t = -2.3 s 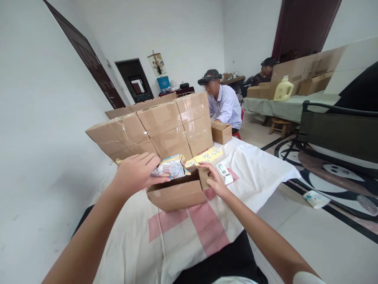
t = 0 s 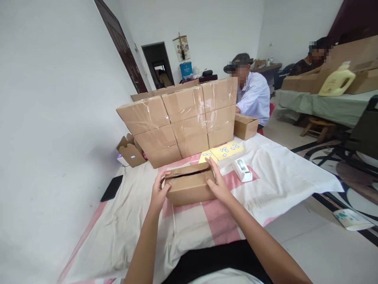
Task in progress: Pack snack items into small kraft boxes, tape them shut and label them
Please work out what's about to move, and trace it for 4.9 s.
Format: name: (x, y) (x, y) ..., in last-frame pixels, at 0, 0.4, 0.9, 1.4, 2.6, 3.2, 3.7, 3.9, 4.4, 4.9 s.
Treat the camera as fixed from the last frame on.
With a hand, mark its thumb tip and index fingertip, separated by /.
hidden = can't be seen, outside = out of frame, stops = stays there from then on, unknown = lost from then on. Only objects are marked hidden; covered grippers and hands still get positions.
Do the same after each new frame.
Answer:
left hand: (169, 181)/(167, 169) (186, 186)/(185, 176) (190, 192)/(185, 177) (188, 191)/(181, 181) (250, 184)/(242, 161) (244, 180)/(239, 161) (248, 180)/(240, 161) stops
right hand: (208, 178)/(206, 161) (208, 175)/(202, 173) (208, 174)/(201, 175) (250, 169)/(247, 167) (242, 168)/(245, 168) (242, 167)/(243, 169) (241, 164)/(243, 169) (239, 165)/(243, 171) (245, 170)/(251, 177) (247, 173)/(252, 179)

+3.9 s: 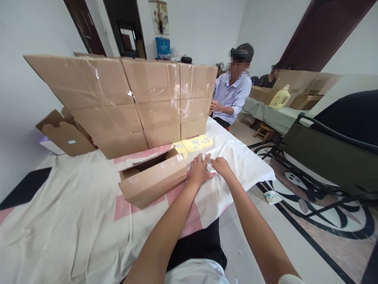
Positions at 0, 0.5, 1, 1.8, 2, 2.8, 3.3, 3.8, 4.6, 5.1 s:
left hand: (216, 172)/(210, 154) (216, 172)/(211, 155) (216, 172)/(212, 155) (214, 173)/(212, 155) (215, 172)/(211, 155) (211, 169)/(211, 155) (215, 170)/(216, 172) (216, 173)/(216, 176) (217, 172)/(217, 176) (216, 180)/(216, 184)
right hand: (209, 158)/(212, 164) (214, 163)/(219, 169) (215, 166)/(219, 171) (213, 167)/(217, 173) (215, 169)/(215, 173) (218, 174)/(219, 176) (215, 179)/(215, 178) (215, 178)/(214, 179) (217, 176)/(217, 174) (206, 175)/(204, 169)

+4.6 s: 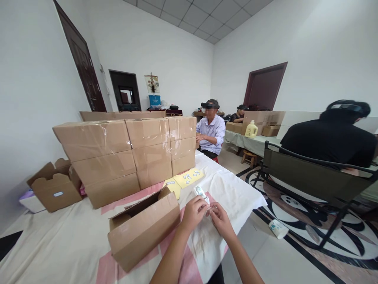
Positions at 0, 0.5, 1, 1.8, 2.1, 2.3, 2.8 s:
small kraft box: (145, 229) (145, 229) (151, 222) (146, 223) (147, 223) (147, 223) (142, 227)
strip of clear tape: (209, 207) (203, 209) (150, 204) (138, 209) (140, 209) (139, 210) (138, 212)
left hand: (208, 205)/(209, 209) (206, 212)/(206, 216) (138, 212)/(138, 220) (115, 221)/(114, 227) (119, 226)/(117, 227) (117, 225)/(107, 211) (123, 225)/(120, 215)
right hand: (209, 209)/(209, 208) (198, 209)/(196, 204) (164, 194)/(159, 193) (167, 198)/(160, 197) stops

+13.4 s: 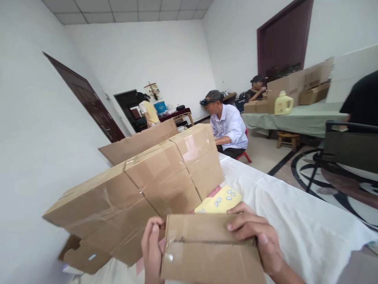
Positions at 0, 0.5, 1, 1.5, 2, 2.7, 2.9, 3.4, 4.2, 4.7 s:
small kraft box: (211, 251) (292, 195) (248, 167) (247, 167) (249, 168) (248, 168) (248, 168) (248, 168) (245, 167) (244, 167)
yellow label sheet: (223, 200) (223, 200) (223, 200) (223, 200) (223, 200) (229, 196) (228, 191) (228, 187) (221, 218) (220, 214)
left hand: (160, 220)/(164, 228) (261, 177)/(261, 176) (239, 162)/(232, 153) (236, 163)/(236, 159) (236, 163)/(236, 157) (238, 163)/(236, 159) (239, 164)/(236, 160) (239, 164)/(237, 160) (230, 205)/(229, 195) (229, 198)/(226, 190)
right hand: (261, 239)/(239, 245) (333, 192)/(319, 197) (262, 161)/(257, 165) stops

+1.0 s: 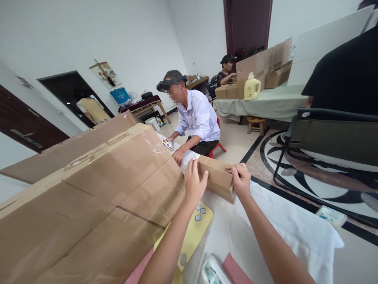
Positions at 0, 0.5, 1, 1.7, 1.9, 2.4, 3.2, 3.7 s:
yellow label sheet: (197, 227) (197, 227) (197, 227) (199, 209) (198, 202) (198, 197) (194, 234) (193, 228)
left hand: (205, 171)/(197, 159) (202, 171)/(203, 164) (203, 170)/(203, 162) (206, 170)/(204, 164) (206, 170)/(204, 164) (207, 171)/(204, 165) (198, 230)/(197, 213) (198, 217)/(194, 205)

